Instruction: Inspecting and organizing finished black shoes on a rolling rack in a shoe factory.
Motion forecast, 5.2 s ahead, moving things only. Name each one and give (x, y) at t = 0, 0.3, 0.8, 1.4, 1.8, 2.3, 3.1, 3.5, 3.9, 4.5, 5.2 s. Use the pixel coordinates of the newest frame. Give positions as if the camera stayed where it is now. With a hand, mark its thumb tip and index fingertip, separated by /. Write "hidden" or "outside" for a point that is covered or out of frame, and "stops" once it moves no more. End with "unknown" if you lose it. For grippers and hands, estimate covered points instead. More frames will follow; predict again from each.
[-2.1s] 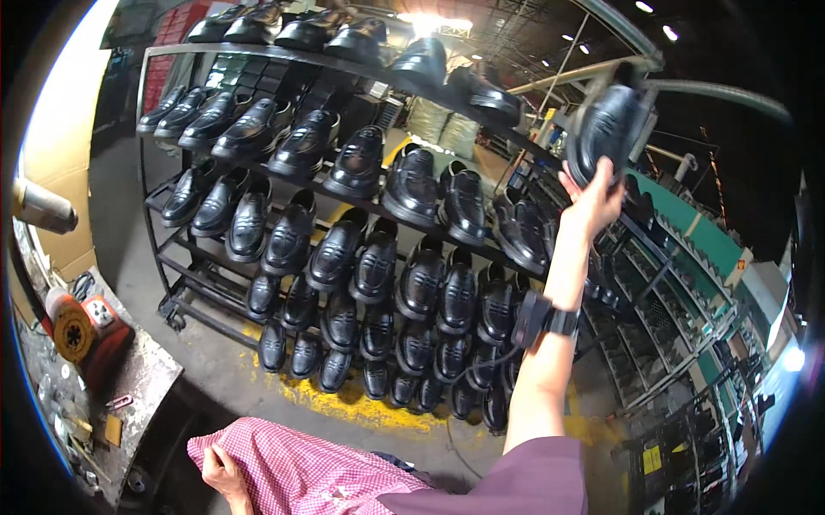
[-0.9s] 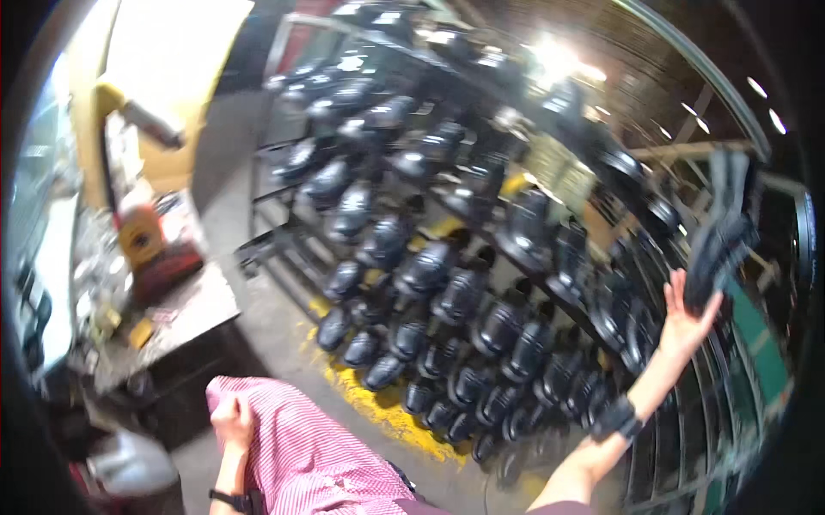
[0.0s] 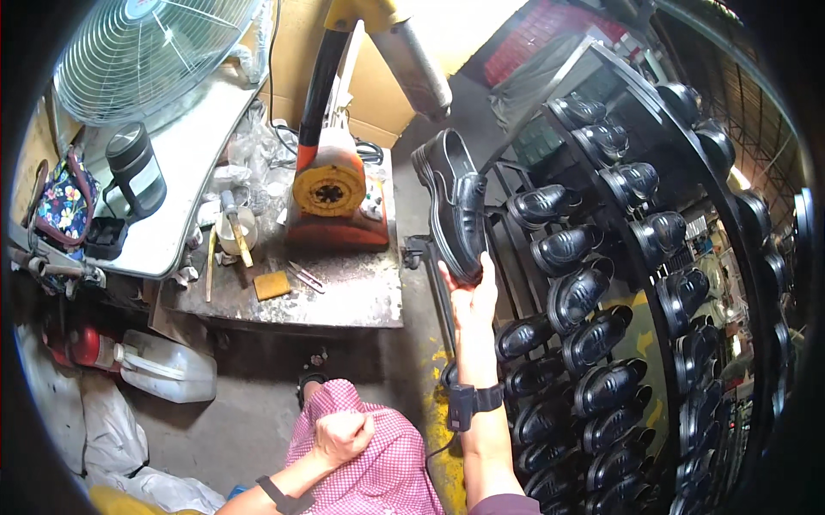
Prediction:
black leather loafer: (452, 206) (442, 177) (450, 167) (436, 153) (436, 166) (439, 149) (442, 169) (443, 270) (671, 293) hidden hidden
left hand: (370, 418)/(358, 431) (368, 416)/(357, 429) (363, 416)/(353, 428) (358, 414)/(349, 426) (359, 416)/(352, 424) (358, 414)/(351, 424) (361, 417)/(353, 427) (357, 413)/(347, 423) (343, 400)/(334, 412) (353, 398)/(349, 394) (360, 407)/(350, 407)
right hand: (487, 254)/(472, 249) (472, 213)/(458, 209) (476, 198)/(461, 192) (463, 176)/(448, 171) (442, 194)/(477, 187) (448, 169)/(485, 164) (482, 207)/(476, 200) (515, 310)/(495, 303) (682, 436)/(682, 409) unknown

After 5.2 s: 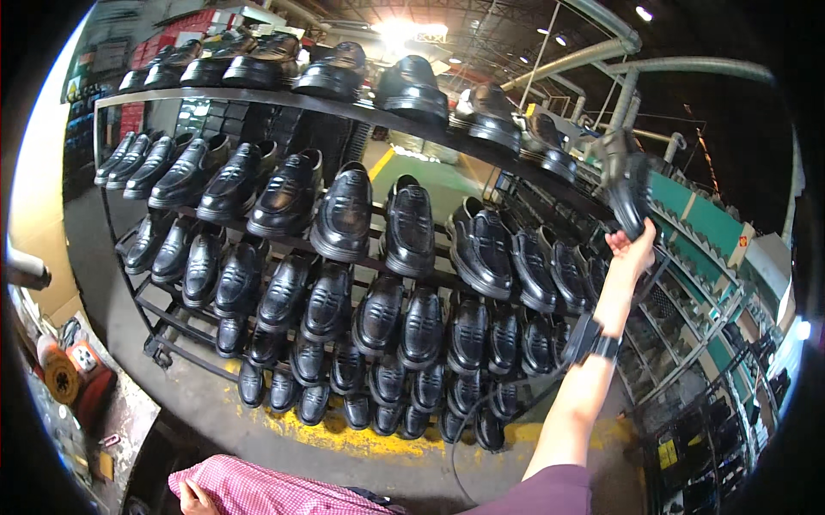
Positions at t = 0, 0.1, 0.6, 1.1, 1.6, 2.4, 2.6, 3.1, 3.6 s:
black leather loafer: (625, 183) (639, 164) (183, 278) (107, 327) (74, 311) (73, 290) (75, 300) (67, 308) (65, 293)
right hand: (648, 216)/(631, 225) (639, 226)/(618, 219) (257, 323)/(244, 315) (144, 332)/(140, 337) (98, 309)/(96, 317) (91, 288)/(89, 296) (95, 296)/(93, 304) (85, 318)/(90, 283) (79, 299)/(85, 263)

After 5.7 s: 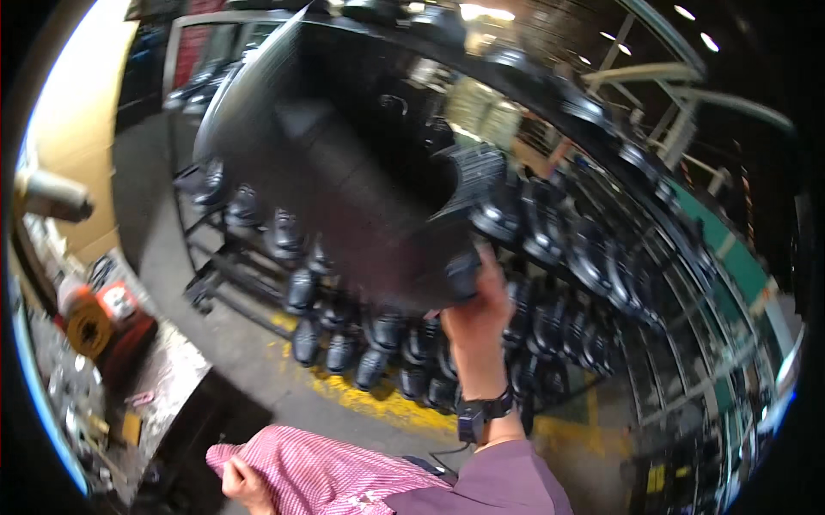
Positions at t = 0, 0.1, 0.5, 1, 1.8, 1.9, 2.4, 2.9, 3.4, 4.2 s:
black leather loafer: (639, 161) (639, 161) (639, 161) (639, 161) (641, 154) (597, 137) (192, 254) (141, 218) (130, 211) (683, 128)
black leather loafer: (355, 167) (667, 167) (704, 217) (700, 225) stops
left hand: (236, 457)/(243, 467) (239, 455)/(243, 461) (247, 450)/(250, 455) (241, 449)/(237, 447) (249, 455)/(254, 467) (254, 454)/(259, 467) (255, 456)/(259, 471) (251, 454)/(257, 468) (252, 456)/(257, 471) (244, 454)/(249, 463)
right hand: (499, 279)/(465, 243) (640, 277)/(625, 246) (719, 239)/(708, 248) (692, 216)/(679, 212) (640, 243)/(646, 220) (600, 264)/(608, 230) (198, 280)/(211, 246) (135, 235)/(154, 199) (125, 225)/(141, 189) (688, 183)/(691, 175)

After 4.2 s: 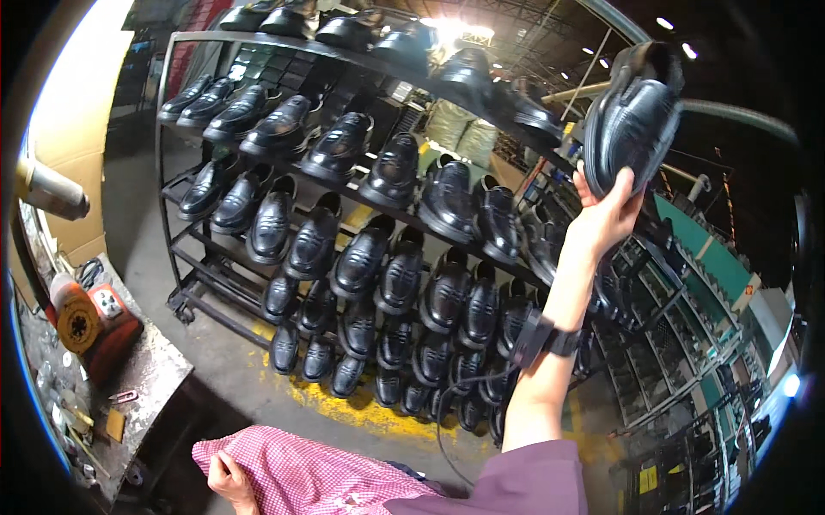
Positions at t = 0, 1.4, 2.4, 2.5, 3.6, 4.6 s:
black leather loafer: (632, 122) (617, 179) stops
black leather loafer: (679, 243) (679, 243) (282, 213) (251, 231) (112, 243) (116, 224)
left hand: (220, 453)/(226, 462) (215, 450)/(210, 449) (231, 455)/(236, 465) stops
right hand: (623, 167)/(631, 162) (676, 248)/(689, 267) (348, 279)/(325, 273) (312, 285)/(292, 283) (134, 251)/(128, 256) (132, 227)/(125, 231)

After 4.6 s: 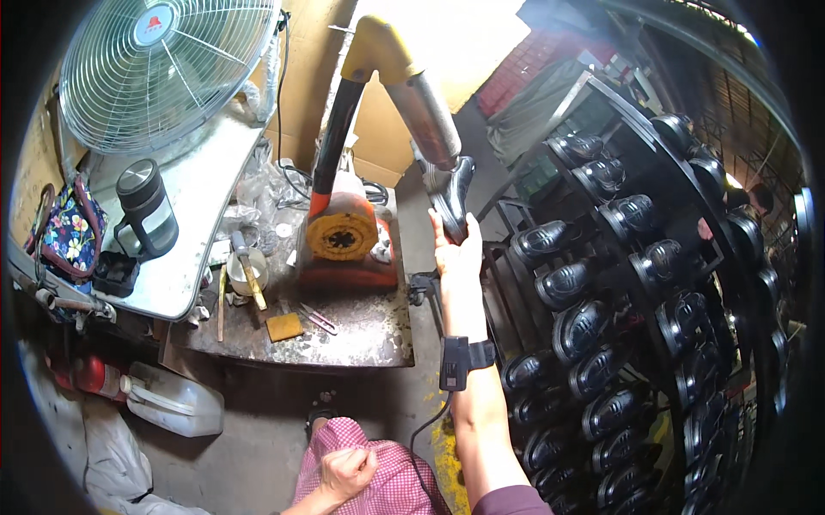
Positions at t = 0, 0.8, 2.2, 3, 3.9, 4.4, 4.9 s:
black leather loafer: (447, 193) (435, 199) (430, 453) hidden hidden hidden hidden
left hand: (371, 453)/(366, 461) (370, 451)/(365, 460) (360, 435)/(378, 420) (440, 465)/(435, 461) (431, 470)/(429, 471) (352, 455)/(352, 455) (403, 445)/(399, 441)
right hand: (472, 216)/(458, 210) (446, 232)/(488, 213) (494, 487)/(507, 436) unknown

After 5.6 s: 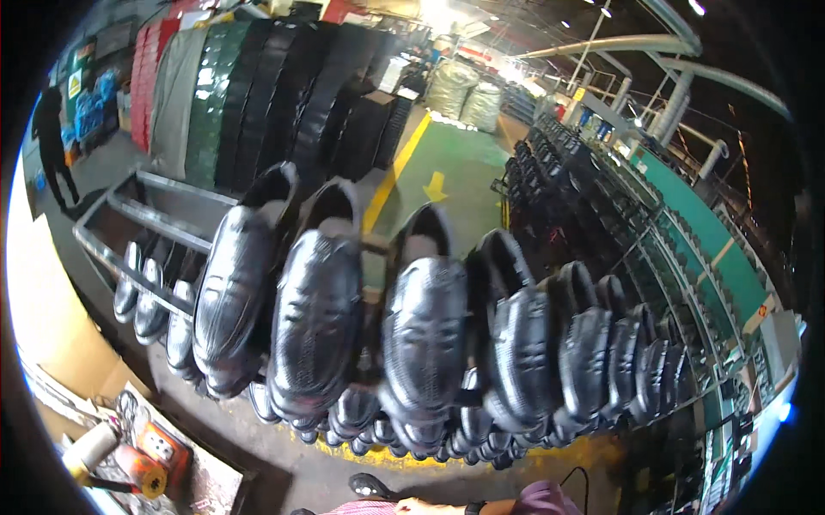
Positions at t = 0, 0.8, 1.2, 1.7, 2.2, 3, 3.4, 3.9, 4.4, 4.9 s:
black leather loafer: (583, 348) (583, 348) (583, 348) (583, 348) (583, 348) (583, 348) (583, 348) (540, 333) (482, 284) (439, 240)
black leather loafer: (620, 350) (620, 350) (620, 350) (620, 350) (620, 350) (620, 350) (620, 350) (579, 335) (532, 292) (484, 250)
black leather loafer: (650, 363) (650, 363) (650, 363) (650, 363) (650, 363) (650, 363) (650, 363) (616, 355) (580, 311) (532, 269)
black leather loafer: (674, 367) (674, 367) (674, 367) (674, 367) (674, 367) (674, 367) (674, 367) (652, 349) (627, 303) (586, 265)
metal rolling shoe rack: (387, 373) (387, 373) (387, 373) (387, 373) (387, 373) (387, 373) (387, 373) (410, 386) (414, 339) (428, 287)
left hand: outside/(308, 514) (272, 507)/(276, 509) (270, 481)/(274, 485) (335, 425)/(330, 413) (358, 396)/(350, 376) (369, 356)/(361, 340) (367, 349)/(359, 332) (356, 341)/(347, 325) (310, 302)/(304, 290) (326, 328)/(325, 316)
right hand: (395, 514)/(394, 506) (449, 506)/(446, 505) (575, 479)/(568, 481) (642, 439)/(634, 432) (662, 385)/(649, 377) (667, 396)/(653, 375) (667, 394)/(655, 376) (650, 392)/(637, 369) (638, 342)/(625, 331) (611, 299)/(596, 293)

